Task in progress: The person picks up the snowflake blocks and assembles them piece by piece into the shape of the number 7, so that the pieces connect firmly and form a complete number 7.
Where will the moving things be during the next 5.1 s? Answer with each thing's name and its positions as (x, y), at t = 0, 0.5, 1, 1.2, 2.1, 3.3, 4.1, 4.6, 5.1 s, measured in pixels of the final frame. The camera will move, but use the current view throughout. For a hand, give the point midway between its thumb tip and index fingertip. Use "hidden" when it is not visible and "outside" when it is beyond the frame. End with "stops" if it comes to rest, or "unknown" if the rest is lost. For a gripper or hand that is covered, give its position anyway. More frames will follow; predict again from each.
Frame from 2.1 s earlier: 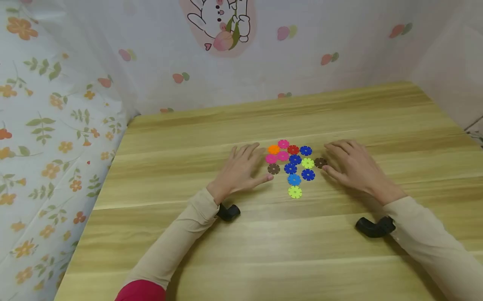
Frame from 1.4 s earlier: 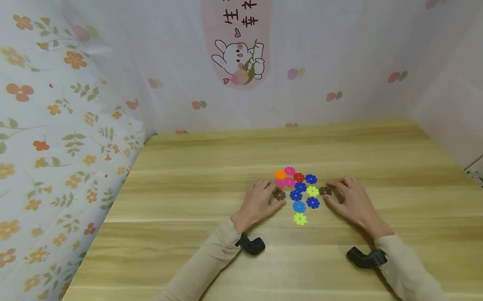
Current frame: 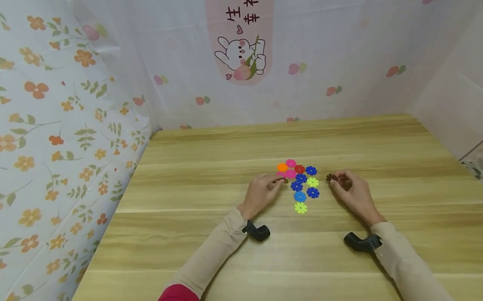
brown snowflake block: (282, 180) (282, 179) (287, 189) (289, 192) (290, 192) (283, 193) (286, 193) hidden hidden
brown snowflake block: (331, 178) (327, 178) (305, 188) (298, 192) (297, 192) (291, 190) (294, 191) stops
lime green snowflake block: (300, 208) (300, 208) (300, 208) (300, 208) (300, 208) (300, 208) (309, 192) (309, 190) (305, 192)
left hand: (287, 180) (284, 178) (288, 186) (290, 188) (292, 189) (290, 189) (292, 190) stops
right hand: (338, 181) (332, 181) (311, 190) (305, 194) (304, 194) (307, 210) (314, 198) (312, 195) (307, 196)

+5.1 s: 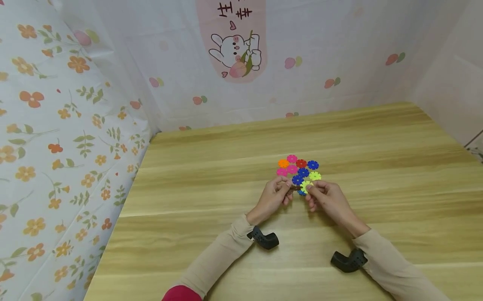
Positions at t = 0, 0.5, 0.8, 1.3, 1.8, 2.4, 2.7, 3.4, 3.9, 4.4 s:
lime green snowflake block: (306, 186) (307, 189) (306, 193) (302, 189) (302, 190) (303, 194) (302, 195) stops
left hand: (295, 186) (303, 189) (307, 196) (301, 196) (302, 197) (304, 199) (302, 200) stops
right hand: (309, 190) (311, 193) (312, 195) (329, 186) (324, 190) (326, 190) (318, 193) (316, 194) (315, 195) (314, 198)

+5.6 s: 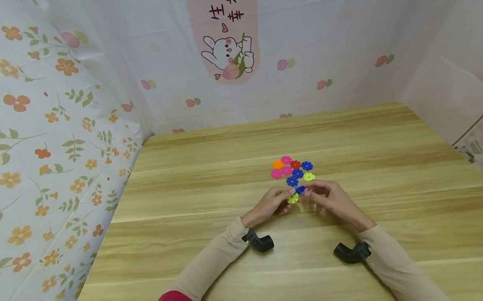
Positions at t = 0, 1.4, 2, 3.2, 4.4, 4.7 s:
brown snowflake block: hidden (281, 211) (281, 212) hidden (284, 221) (280, 221)
light blue snowflake block: hidden (308, 182) (308, 183) (308, 184) (307, 188) (299, 189)
right hand: (306, 192) (317, 181) (316, 180) (314, 180) (310, 183) (302, 181)

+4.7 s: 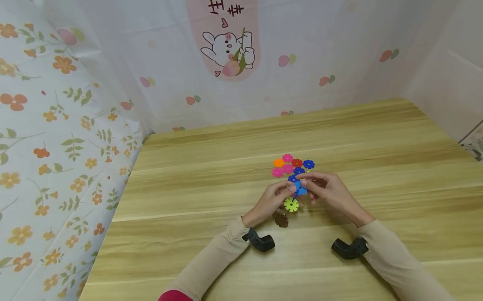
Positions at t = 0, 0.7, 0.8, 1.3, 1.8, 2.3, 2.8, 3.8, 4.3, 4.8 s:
brown snowflake block: (281, 221) (281, 218) (280, 218) (278, 219) (271, 221) (271, 222) (274, 223) (280, 222) stops
light blue snowflake block: (300, 188) (292, 181) (292, 181) (292, 182) (300, 192) (300, 193) (298, 190) (293, 183) stops
lime green snowflake block: (310, 174) (310, 174) (310, 175) (313, 174) (313, 179) (312, 183) (310, 185) (305, 184) stops
left hand: (300, 190) (293, 184) (292, 184) (293, 185) (299, 191) (299, 192) (298, 190) (293, 186) stops
right hand: (304, 180) (314, 175) (317, 175) (321, 175) (321, 179) (320, 182) (319, 183) (314, 186) stops

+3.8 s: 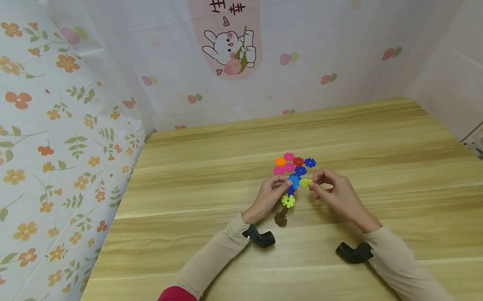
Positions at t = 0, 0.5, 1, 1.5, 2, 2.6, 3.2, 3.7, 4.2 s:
brown snowflake block: (281, 220) (280, 220) (282, 223) (272, 220) (275, 221) (284, 224) (290, 228) stops
brown snowflake block: (285, 211) (284, 211) (286, 214) (277, 210) (279, 211) (286, 214) (290, 217) stops
light blue snowflake block: (294, 181) (294, 181) (294, 183) (289, 183) (289, 183) (290, 182) (288, 184) (282, 185) (283, 185)
lime green snowflake block: (306, 182) (304, 183) (303, 184) (298, 185) (296, 184) (298, 183) (298, 182) (297, 184) (296, 186)
right hand: (315, 184) (313, 186) (312, 186) (306, 188) (305, 186) (306, 186) (318, 175) (320, 161) (320, 163)

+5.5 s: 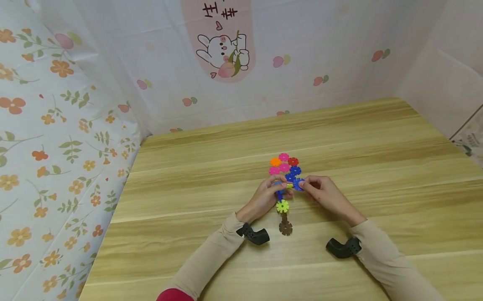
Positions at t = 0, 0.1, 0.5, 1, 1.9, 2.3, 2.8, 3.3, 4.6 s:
dark blue snowflake block: (295, 171) (295, 171) (295, 171) (295, 171) (295, 171) (295, 171) (296, 170) (301, 164) (303, 179)
right hand: (305, 188) (305, 188) (301, 187) (301, 186) (304, 181) (306, 173) (301, 170) (307, 169) (308, 181)

